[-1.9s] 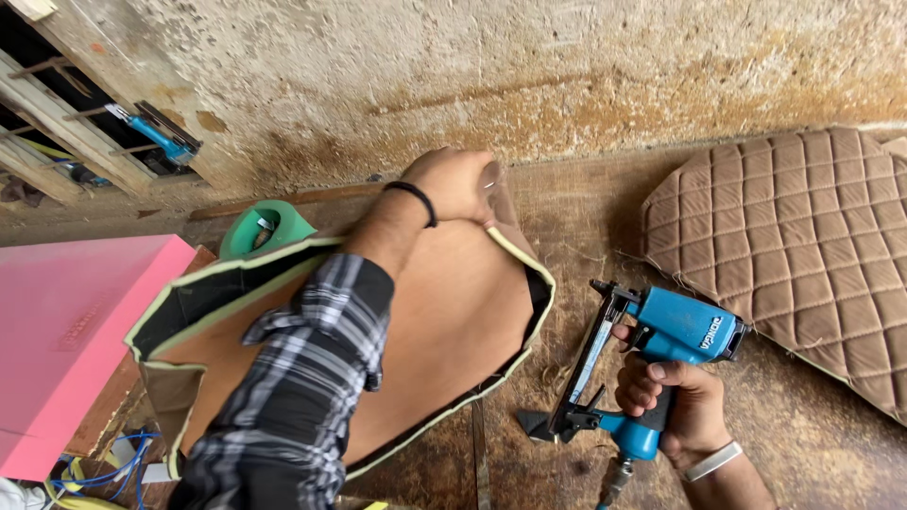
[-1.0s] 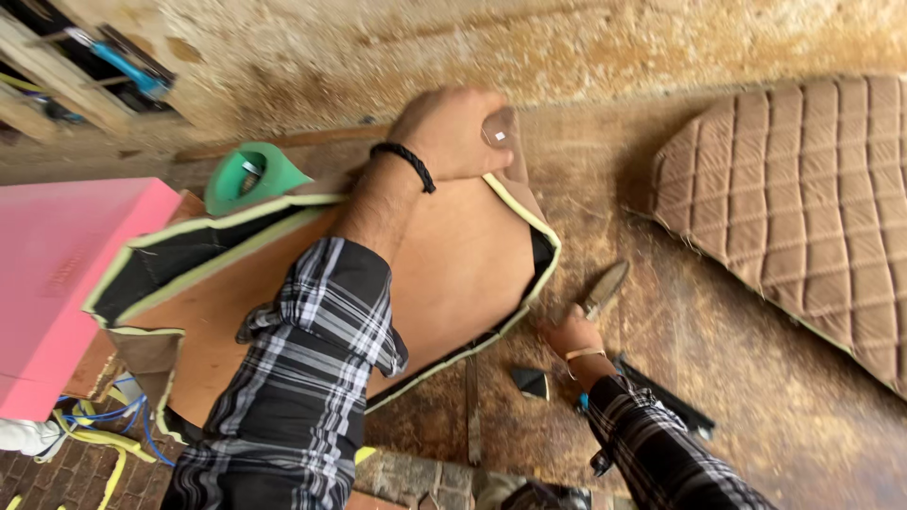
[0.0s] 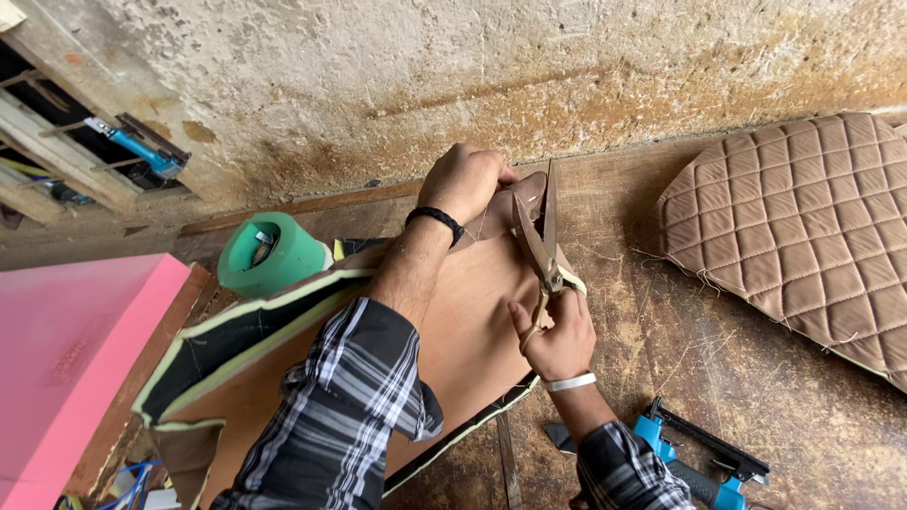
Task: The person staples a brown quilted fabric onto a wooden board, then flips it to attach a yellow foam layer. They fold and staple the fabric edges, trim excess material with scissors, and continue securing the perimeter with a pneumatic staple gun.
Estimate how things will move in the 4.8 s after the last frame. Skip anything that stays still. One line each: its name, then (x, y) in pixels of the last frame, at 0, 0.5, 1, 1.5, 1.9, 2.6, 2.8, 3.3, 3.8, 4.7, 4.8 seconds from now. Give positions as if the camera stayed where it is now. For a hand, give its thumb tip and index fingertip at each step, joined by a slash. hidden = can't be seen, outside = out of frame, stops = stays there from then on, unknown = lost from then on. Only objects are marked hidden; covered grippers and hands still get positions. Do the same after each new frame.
wooden board with brown quilted cover: (383, 361) (381, 356) (372, 352) (369, 339) (370, 359) (384, 380) (380, 383) (394, 344) (447, 298) (372, 331) (364, 331)
blue pneumatic staple gun: (694, 456) (694, 456) (694, 456) (674, 441) (635, 382) (626, 320) (619, 372) (608, 438) (616, 473) (501, 499) (482, 504)
brass-handled scissors: (544, 262) (555, 249) (614, 329) stops
left hand: (498, 162)/(513, 178) (501, 160)/(513, 174) (532, 215)/(509, 194) (532, 205)/(514, 165) (530, 226)/(515, 176) (518, 247)/(511, 203) (515, 264)/(496, 199) (308, 309)/(264, 294) (348, 278)/(313, 260) (319, 308)/(314, 271) (312, 306)/(304, 268)
right hand: (517, 305)/(552, 303) (526, 302)/(540, 320) (599, 342)/(606, 364) (635, 476)/(667, 424) (609, 393)/(620, 379) (585, 320)/(581, 299) (585, 372)/(589, 362) (588, 448)/(581, 398) (557, 455)/(553, 430) (311, 279)/(323, 293) (324, 283)/(329, 300)

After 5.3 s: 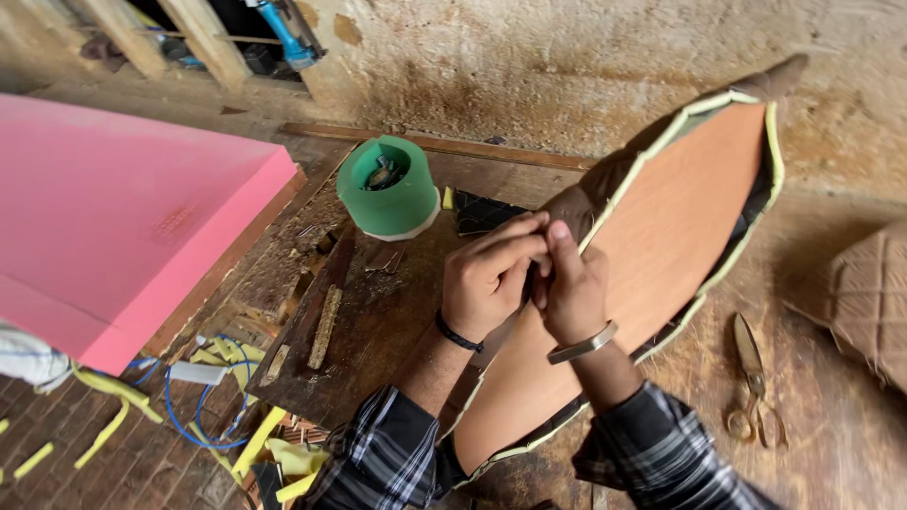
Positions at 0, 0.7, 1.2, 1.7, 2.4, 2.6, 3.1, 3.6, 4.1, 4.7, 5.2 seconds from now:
wooden board with brown quilted cover: (616, 276) (628, 271) (609, 281) (616, 271) (621, 267) (622, 268) (578, 280) (600, 300) stops
blue pneumatic staple gun: hidden hidden (733, 499) (642, 390) (627, 324) (621, 317) (683, 391) (608, 290) (583, 292) (555, 322) (547, 314)
left hand: (529, 242)/(542, 230) (541, 240)/(532, 227) (561, 236)/(545, 209) (555, 257)/(532, 218) (554, 271)/(545, 219) (557, 271)/(545, 218) (496, 227)/(483, 222) (541, 307)/(531, 275) (440, 230)/(446, 233) (431, 158)/(428, 156) (428, 223)/(428, 220)
right hand: (564, 219)/(548, 263) (542, 265)/(529, 288) outside/(734, 477) (642, 434)/(638, 398) (607, 353)/(617, 307) (604, 348)/(608, 316) (670, 410)/(663, 384) (597, 290)/(578, 275) (559, 263)/(550, 257) (527, 281)/(522, 277) (517, 282)/(511, 272)

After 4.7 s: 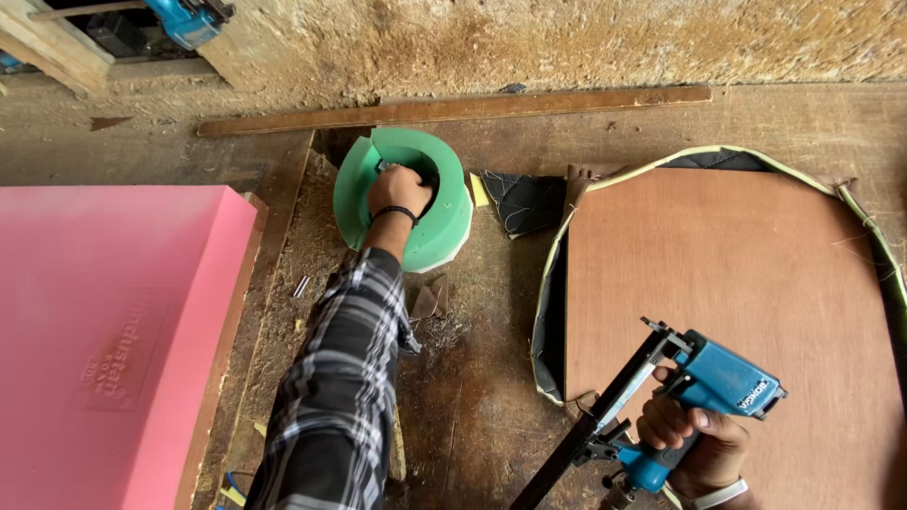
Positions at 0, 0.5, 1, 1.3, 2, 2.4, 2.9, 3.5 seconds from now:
wooden board with brown quilted cover: (730, 326) (730, 326) (730, 326) (730, 326) (730, 326) (730, 326) (709, 377) (701, 358)
blue pneumatic staple gun: (687, 397) (686, 409) (698, 437) (744, 468) outside outside (829, 503) outside
strip of staples: hidden (461, 295) (584, 394) (676, 463) hidden hidden hidden hidden
strip of staples: hidden (471, 312) (506, 352) stops
left hand: (425, 181)/(416, 177) (468, 296)/(462, 287) (543, 393)/(537, 387) (664, 482)/(661, 467) outside outside (631, 440)/(598, 416) (602, 413)/(589, 399)
right hand: (695, 408)/(657, 375) (694, 426)/(655, 387) (710, 454)/(665, 413) (768, 493)/(710, 442) outside/(895, 494) outside outside/(786, 495) outside

